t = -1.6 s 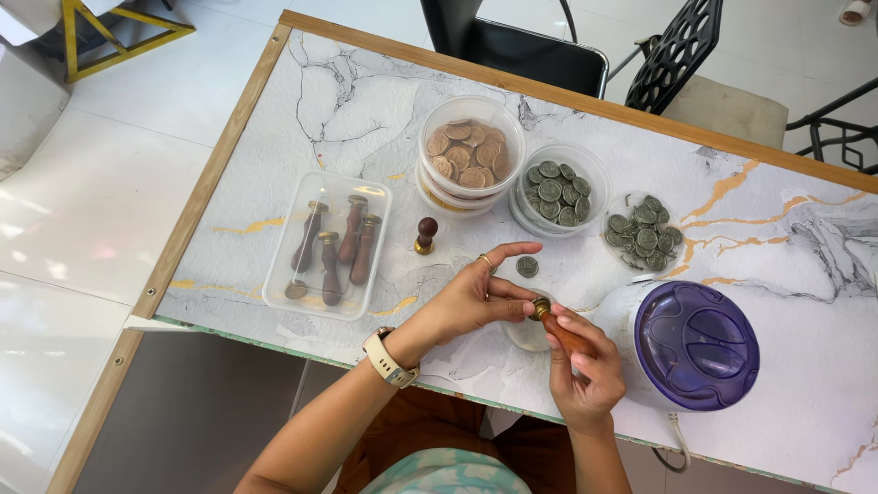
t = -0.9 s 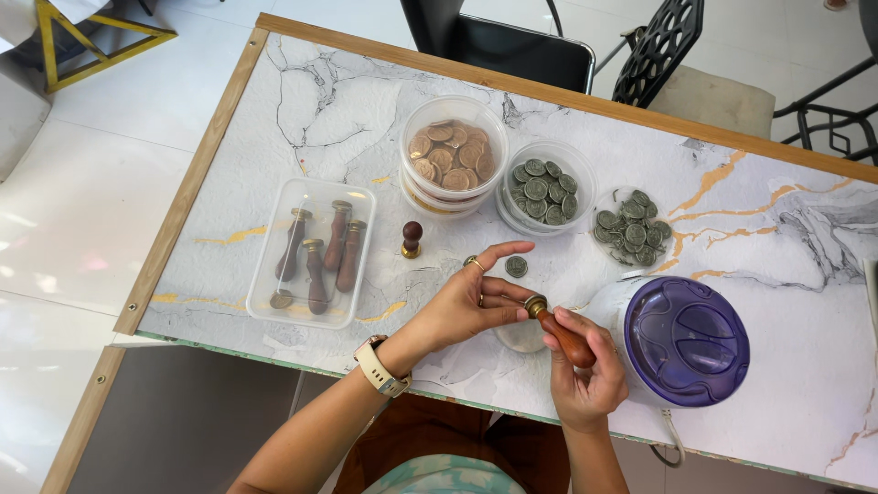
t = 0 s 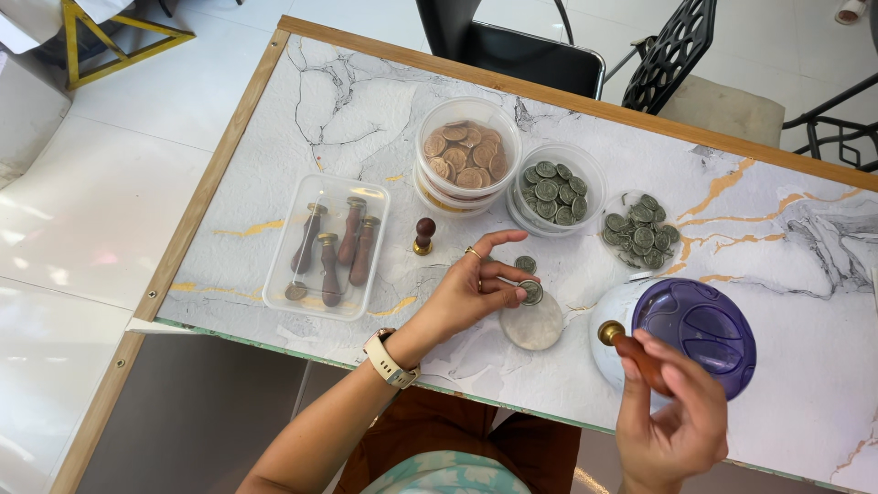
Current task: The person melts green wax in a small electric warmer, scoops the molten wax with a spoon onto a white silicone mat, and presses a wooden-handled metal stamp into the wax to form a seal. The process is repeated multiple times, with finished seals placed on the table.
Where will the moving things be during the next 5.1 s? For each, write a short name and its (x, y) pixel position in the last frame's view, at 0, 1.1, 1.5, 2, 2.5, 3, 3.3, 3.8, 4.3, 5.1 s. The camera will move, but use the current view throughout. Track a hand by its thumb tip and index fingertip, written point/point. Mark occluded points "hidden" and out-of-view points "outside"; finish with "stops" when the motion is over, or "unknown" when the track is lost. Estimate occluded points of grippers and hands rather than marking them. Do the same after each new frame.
wooden-handled brass stamp: (637, 355) (570, 335) (581, 331) (586, 333) (604, 321) (583, 277) (570, 270) stops
green wax seal: (530, 291) (504, 272) stops
purple translucent warmer lid: (697, 336) (697, 336) (697, 336) (697, 336) (697, 336) (697, 336) (697, 336) (697, 336) (736, 329) (735, 314)
left hand: (525, 294)/(523, 237) (490, 270)/(508, 223) (467, 279)/(500, 222) (491, 279)/(516, 235) (502, 283)/(539, 244) (493, 278)/(537, 242) (476, 287)/(503, 246) (467, 290)/(530, 252) (641, 397)/(655, 315) (650, 409)/(677, 304)
right hand: (634, 367)/(681, 379) (564, 336)/(585, 315) (577, 335)/(598, 317) (583, 337)/(603, 318) (604, 323)/(622, 302) (582, 280)/(582, 265) (574, 278)/(581, 261) (645, 335)/(684, 264) (675, 367)/(719, 285) (721, 308)/(717, 260)

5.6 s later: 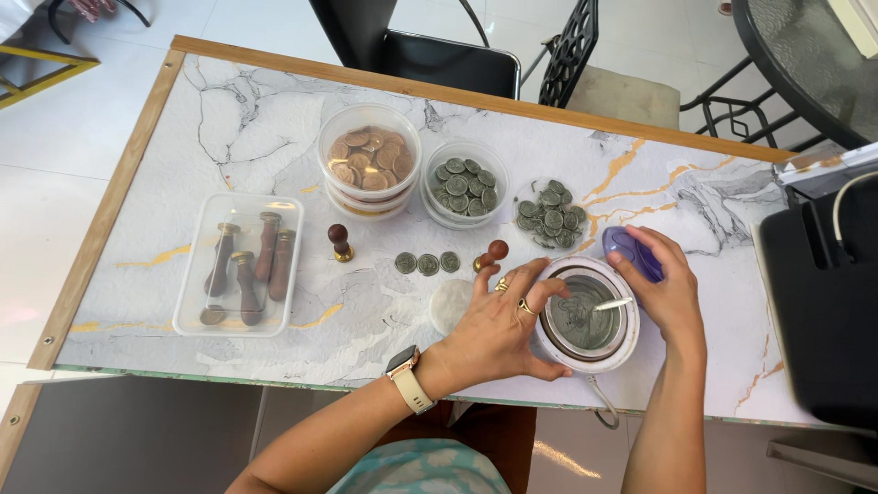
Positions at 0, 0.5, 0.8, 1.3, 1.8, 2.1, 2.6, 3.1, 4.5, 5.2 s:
purple translucent warmer lid: (632, 255) (612, 268) (627, 266) stops
metal spoon: (609, 305) (609, 305) (609, 305) (579, 313) (587, 320) (597, 306) (586, 292) (608, 298) (605, 299) (611, 292)
right hand: (610, 253)/(631, 227) (609, 256)/(605, 228) (648, 283)/(650, 282) (595, 312)/(602, 313) (604, 324)/(609, 318) (629, 323)/(632, 324) (609, 296)/(605, 293) (663, 287)/(642, 294) (628, 332)/(624, 327) (643, 296)/(633, 298)

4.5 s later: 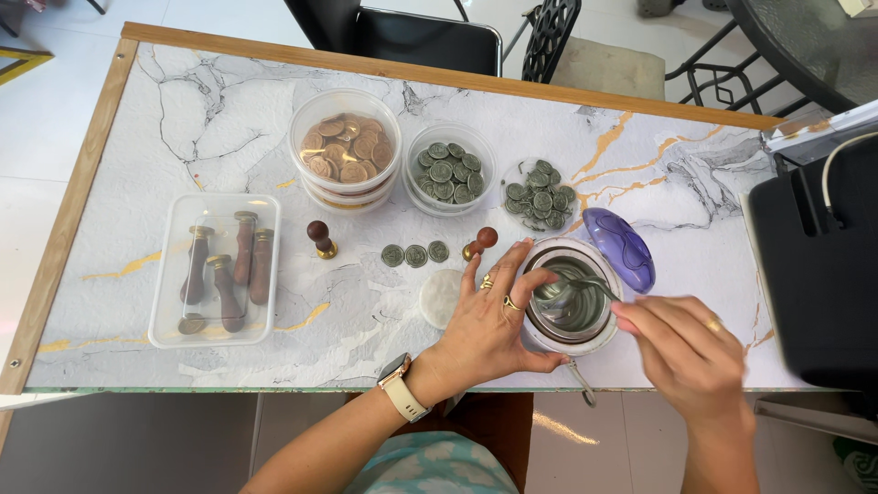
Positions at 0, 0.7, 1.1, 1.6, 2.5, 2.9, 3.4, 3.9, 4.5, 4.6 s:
metal spoon: (598, 287) (604, 279) (592, 294) (571, 304) (616, 289) (614, 291) (602, 286) (588, 295) (614, 287) (590, 299)
round white silicone mat: (440, 296) (440, 296) (440, 296) (455, 299) (486, 305) (506, 309) (504, 305) (509, 320) stops
left hand: (566, 362)/(549, 279) (567, 363)/(552, 280) (567, 363)/(552, 279) (523, 347)/(510, 271) (490, 340)/(490, 277) (512, 349)/(509, 277) (514, 344)/(505, 280) (520, 359)/(514, 291) stops
right hand: (622, 315)/(617, 310) (636, 277)/(625, 279) (613, 274)/(599, 291) (582, 315)/(579, 309) (665, 268)/(640, 280) (647, 289)/(631, 290) (642, 292)/(626, 294) (606, 285)/(600, 295) (658, 280)/(648, 285) (614, 300)/(608, 296)

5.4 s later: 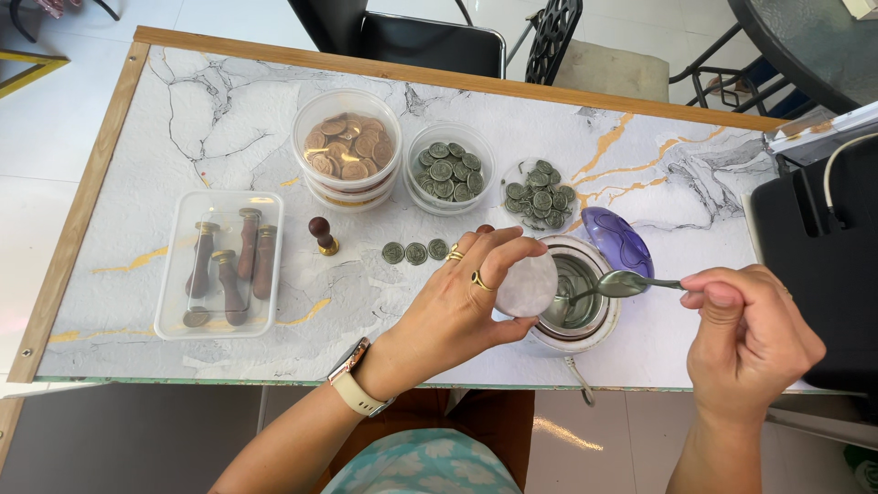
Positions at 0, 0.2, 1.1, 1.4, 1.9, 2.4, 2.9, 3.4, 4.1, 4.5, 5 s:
metal spoon: (648, 283) (637, 285) (620, 278) (615, 280) (646, 290) (619, 288) (626, 288) (617, 289) (615, 294) (619, 285) (601, 287)
round white silicone mat: (524, 283) (523, 280) (517, 285) (516, 284) (545, 275) (562, 291) (563, 292) (558, 285) stops
left hand: (533, 315)/(533, 249) (529, 312)/(529, 245) (526, 317)/(525, 249) (524, 315)/(528, 248) (540, 299)/(570, 241) (561, 326)/(581, 253) (563, 333)/(577, 253) (561, 324)/(567, 245) (562, 331)/(568, 250) stops
right hand: (721, 276)/(687, 283) (696, 281)/(672, 284) (664, 275)/(646, 282) (656, 278)/(641, 285) (709, 287)/(686, 297) (676, 288)/(654, 294) (680, 285)/(659, 296) (675, 293)/(656, 299) (677, 298)/(660, 303) (683, 279)/(659, 292) (655, 288)/(639, 294)

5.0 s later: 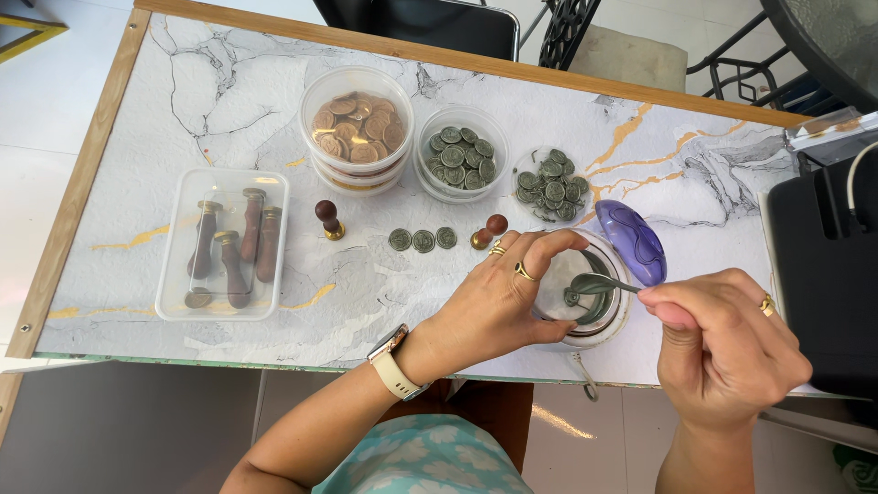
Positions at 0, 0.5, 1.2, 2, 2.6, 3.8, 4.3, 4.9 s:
metal spoon: (616, 284) (629, 300) (622, 283) (612, 302) (630, 301) (603, 281) (619, 303) (624, 280)
right hand: (673, 288)/(655, 293) (695, 301)/(672, 308) (686, 278)/(667, 284) (671, 300)/(653, 302) (700, 288)/(675, 302) (660, 263)/(637, 276) (676, 295)/(659, 299) (679, 266)/(664, 275)

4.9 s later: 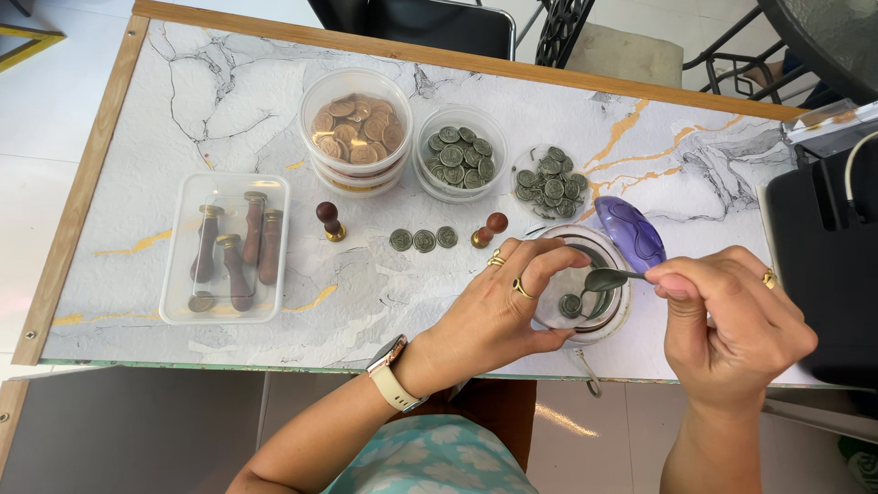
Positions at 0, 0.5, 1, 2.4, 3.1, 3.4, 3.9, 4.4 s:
purple translucent warmer lid: (631, 233) (631, 233) (631, 233) (631, 233) (631, 233) (621, 239) (592, 286) (557, 287)
metal spoon: (626, 276) (603, 271) (608, 302) (633, 287) (594, 299) (594, 299) hidden hidden
round white silicone mat: (565, 295) (561, 290) (558, 290) (549, 289) (457, 279) (458, 291) stops
left hand: (564, 330)/(579, 259) (559, 322)/(574, 252) (559, 322)/(569, 252) (556, 326)/(553, 254) (465, 315)/(447, 256) (469, 325)/(455, 268) (472, 327)/(443, 272) (464, 321)/(450, 280)
right hand: (680, 261)/(665, 270) (652, 251)/(639, 261) (661, 291)/(648, 295) (700, 293)/(681, 297) (665, 257)/(662, 244) (649, 228)/(635, 208) (637, 282)/(615, 258) (592, 281)/(569, 266)

